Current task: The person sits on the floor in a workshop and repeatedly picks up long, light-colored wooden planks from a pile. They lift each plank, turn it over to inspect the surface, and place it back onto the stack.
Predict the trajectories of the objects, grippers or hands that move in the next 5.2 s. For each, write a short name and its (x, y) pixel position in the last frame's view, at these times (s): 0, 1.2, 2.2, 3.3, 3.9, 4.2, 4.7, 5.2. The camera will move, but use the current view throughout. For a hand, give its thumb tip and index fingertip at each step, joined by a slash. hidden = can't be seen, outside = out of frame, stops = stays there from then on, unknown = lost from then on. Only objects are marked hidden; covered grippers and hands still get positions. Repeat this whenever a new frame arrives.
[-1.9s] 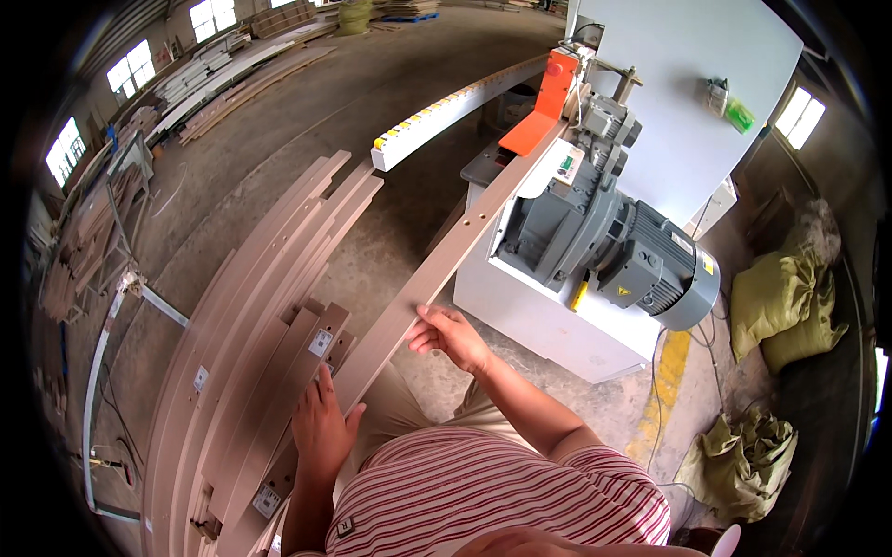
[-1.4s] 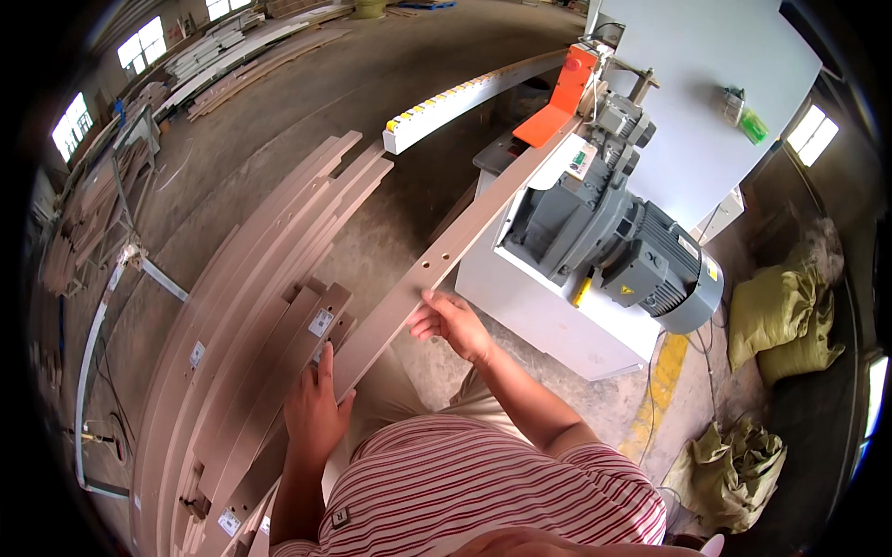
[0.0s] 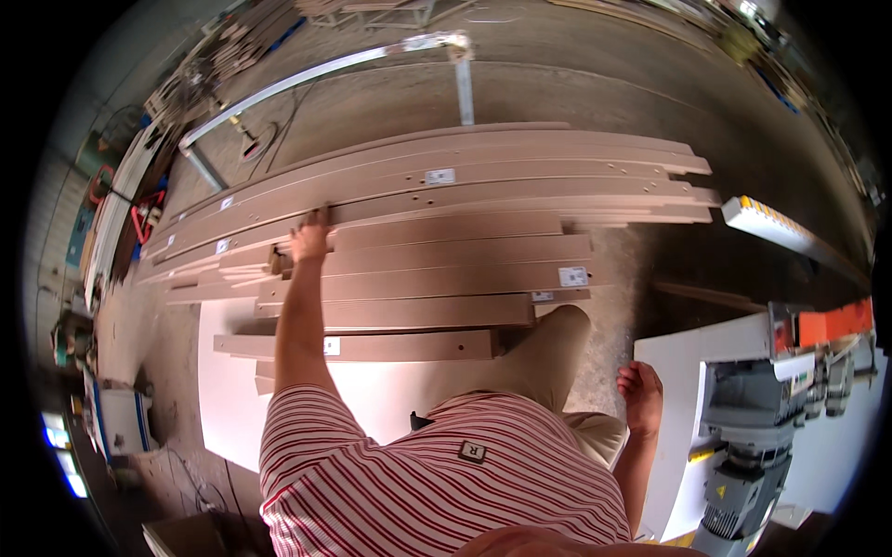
left hand: (333, 236)/(323, 207) (380, 252)/(366, 233) (376, 252)/(362, 235) stops
right hand: (644, 365)/(633, 366) (602, 406)/(603, 406) (606, 414)/(611, 411) (605, 406)/(603, 408) (608, 408)/(605, 414) (608, 408)/(605, 414) (607, 410)/(611, 407) (601, 409)/(603, 409)

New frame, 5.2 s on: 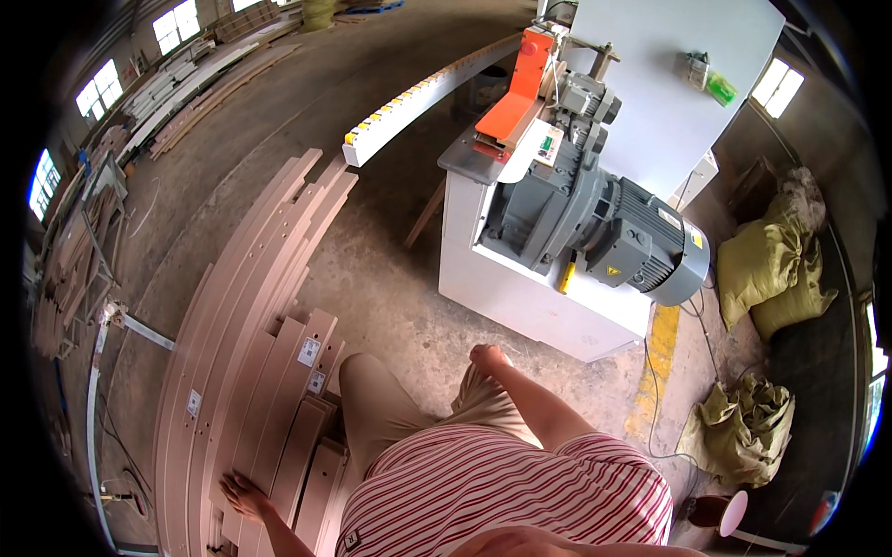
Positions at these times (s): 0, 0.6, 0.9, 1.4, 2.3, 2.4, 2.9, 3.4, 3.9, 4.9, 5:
long pinkish-brown wooden plank: hidden (502, 145) (489, 162) (466, 195) (440, 240) (435, 246) (424, 262) (414, 274) (405, 287) (383, 324) (379, 330)
right hand: (471, 362)/(473, 358) (490, 176)/(483, 186) (466, 209)/(463, 215) (445, 238)/(437, 250) (392, 325)/(397, 339) (382, 344)/(390, 356) (395, 309)/(388, 335) (401, 311)/(393, 330) (413, 301)/(401, 324) (409, 307)/(398, 326) (409, 307)/(398, 326)

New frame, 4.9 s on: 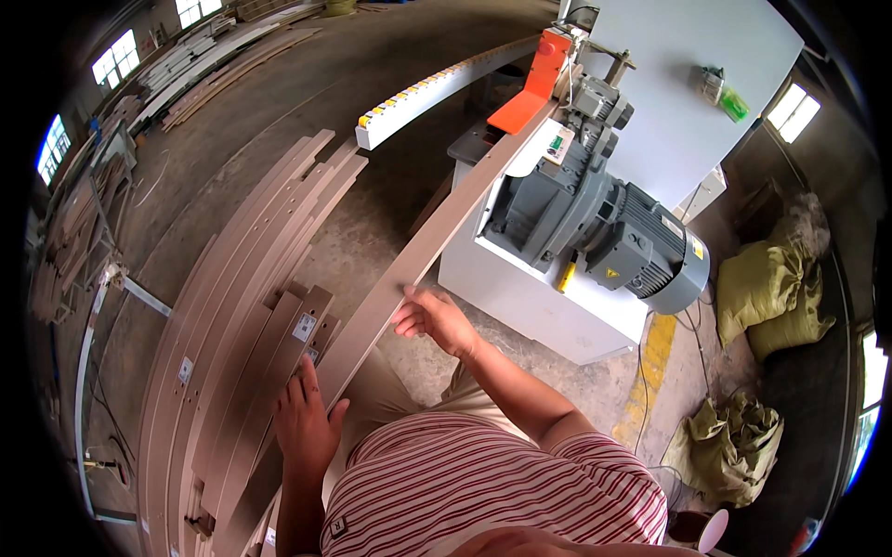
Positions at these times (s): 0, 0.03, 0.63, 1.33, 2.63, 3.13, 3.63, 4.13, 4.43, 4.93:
long pinkish-brown wooden plank: (383, 301) (379, 307) (365, 327) (333, 347) (205, 445) (208, 444) (203, 437) (209, 432) (217, 416) (217, 416)
left hand: (342, 405)/(303, 357) (343, 404)/(304, 356) (341, 402)/(305, 353) (301, 429)/(284, 375) (227, 442)/(206, 438) (230, 442)/(211, 440) (241, 450)/(217, 440) (246, 454)/(222, 442) (237, 442)/(210, 438) (221, 450)/(193, 454)
right hand: (411, 287)/(399, 305) (411, 286)/(399, 304) (413, 285)/(399, 304) (415, 285)/(400, 298) (411, 321)/(407, 328) (408, 324)/(405, 331) (417, 325)/(413, 332) (412, 336)/(409, 343) (444, 326)/(443, 329) (475, 353)/(477, 350)

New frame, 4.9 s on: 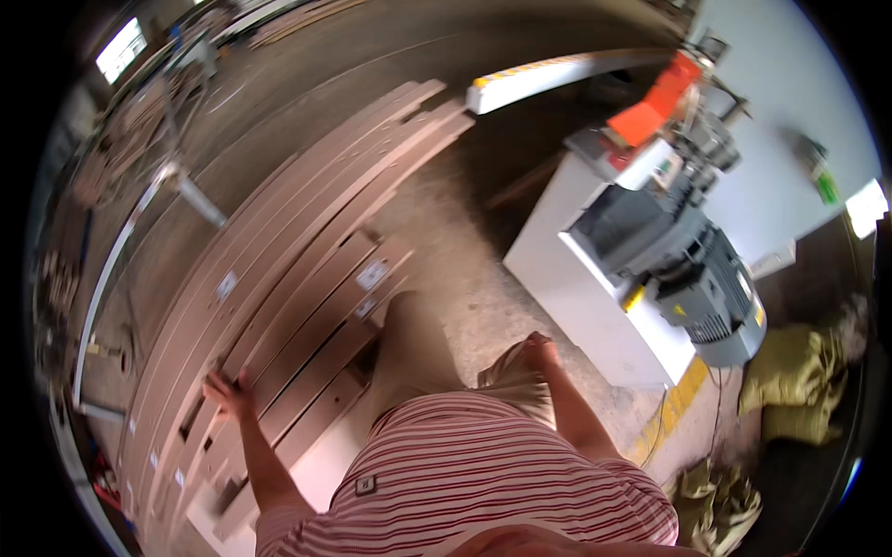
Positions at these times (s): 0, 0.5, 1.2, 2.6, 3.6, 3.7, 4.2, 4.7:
long pinkish-brown wooden plank: hidden hidden hidden (604, 166) (551, 212) (538, 219) (529, 231) (522, 233)
right hand: (523, 342)/(526, 340) (521, 341)/(521, 340) (521, 341)/(520, 341) (571, 200)/(568, 209) (538, 227)/(525, 243) (527, 233)/(509, 250) (511, 243)/(490, 258) (490, 276)/(467, 295)

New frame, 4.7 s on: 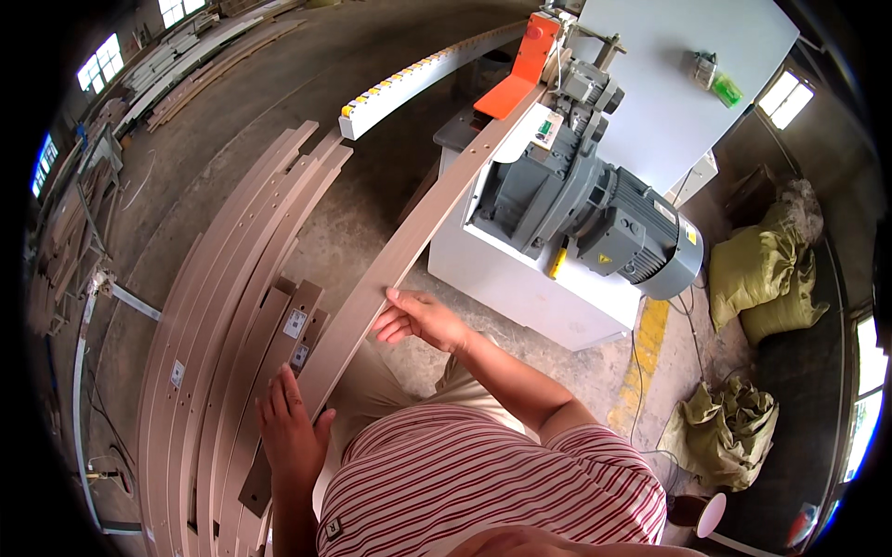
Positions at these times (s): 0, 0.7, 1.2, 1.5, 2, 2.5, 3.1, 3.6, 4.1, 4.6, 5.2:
long pinkish-brown wooden plank: (411, 240) (395, 262) (377, 287) (372, 297) (368, 301) (357, 319) (348, 331) (321, 362) (278, 379) (241, 416) (243, 408)
left hand: (330, 415)/(283, 367) (327, 414)/(279, 370) (330, 411)/(283, 365) (331, 408)/(287, 360) (332, 409)/(290, 359) (304, 449)/(270, 410) (306, 443)/(274, 402) (266, 504)/(242, 468) (244, 487)/(224, 454) (236, 504)/(210, 481) (229, 478)/(207, 474)
right hand: (392, 289)/(380, 313) (426, 266)/(404, 285) (420, 240)/(411, 256) (389, 287)/(383, 308) (416, 242)/(403, 260) (419, 234)/(406, 252) (395, 273)/(385, 285) (398, 249)/(384, 254) (335, 284)/(330, 296) (350, 318)/(348, 324) (385, 322)/(382, 328)

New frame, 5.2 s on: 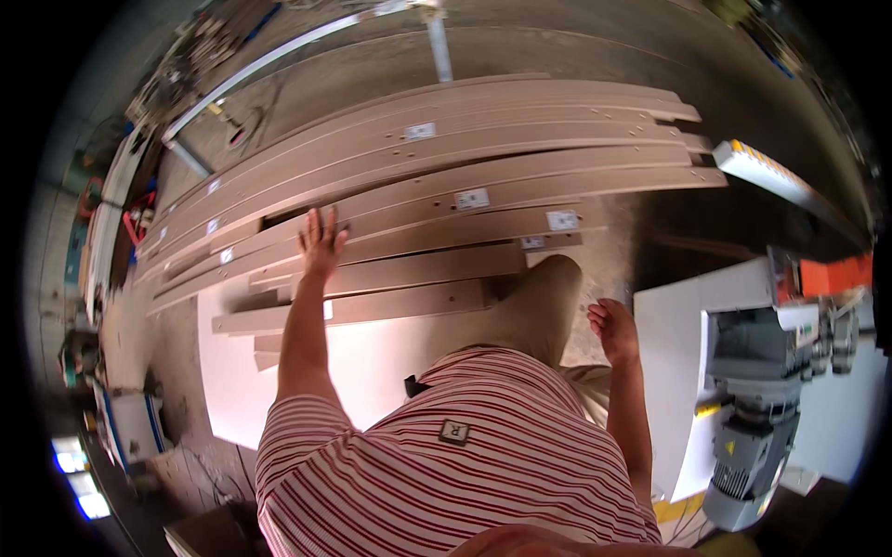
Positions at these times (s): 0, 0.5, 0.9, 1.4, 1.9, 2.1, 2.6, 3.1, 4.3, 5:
long pinkish-brown wooden plank: (397, 194) (364, 206) (377, 209) (445, 185) stops
long pinkish-brown wooden plank: (425, 210) (403, 216) (415, 222) (445, 207) stops
left hand: (345, 235)/(331, 211) (427, 228)/(413, 186) (448, 235)/(443, 192) (425, 201)/(421, 182) (420, 182)/(412, 174) (421, 180)/(412, 170) (419, 179)/(410, 171) (418, 179)/(410, 172) (417, 178)/(409, 171) (414, 178)/(402, 170)
right hand: (608, 302)/(601, 301) (611, 308)/(606, 309) (597, 305)/(591, 306) (612, 336)/(607, 338) (610, 370)/(614, 370) (605, 370)/(607, 370) (608, 378)/(619, 375) stops

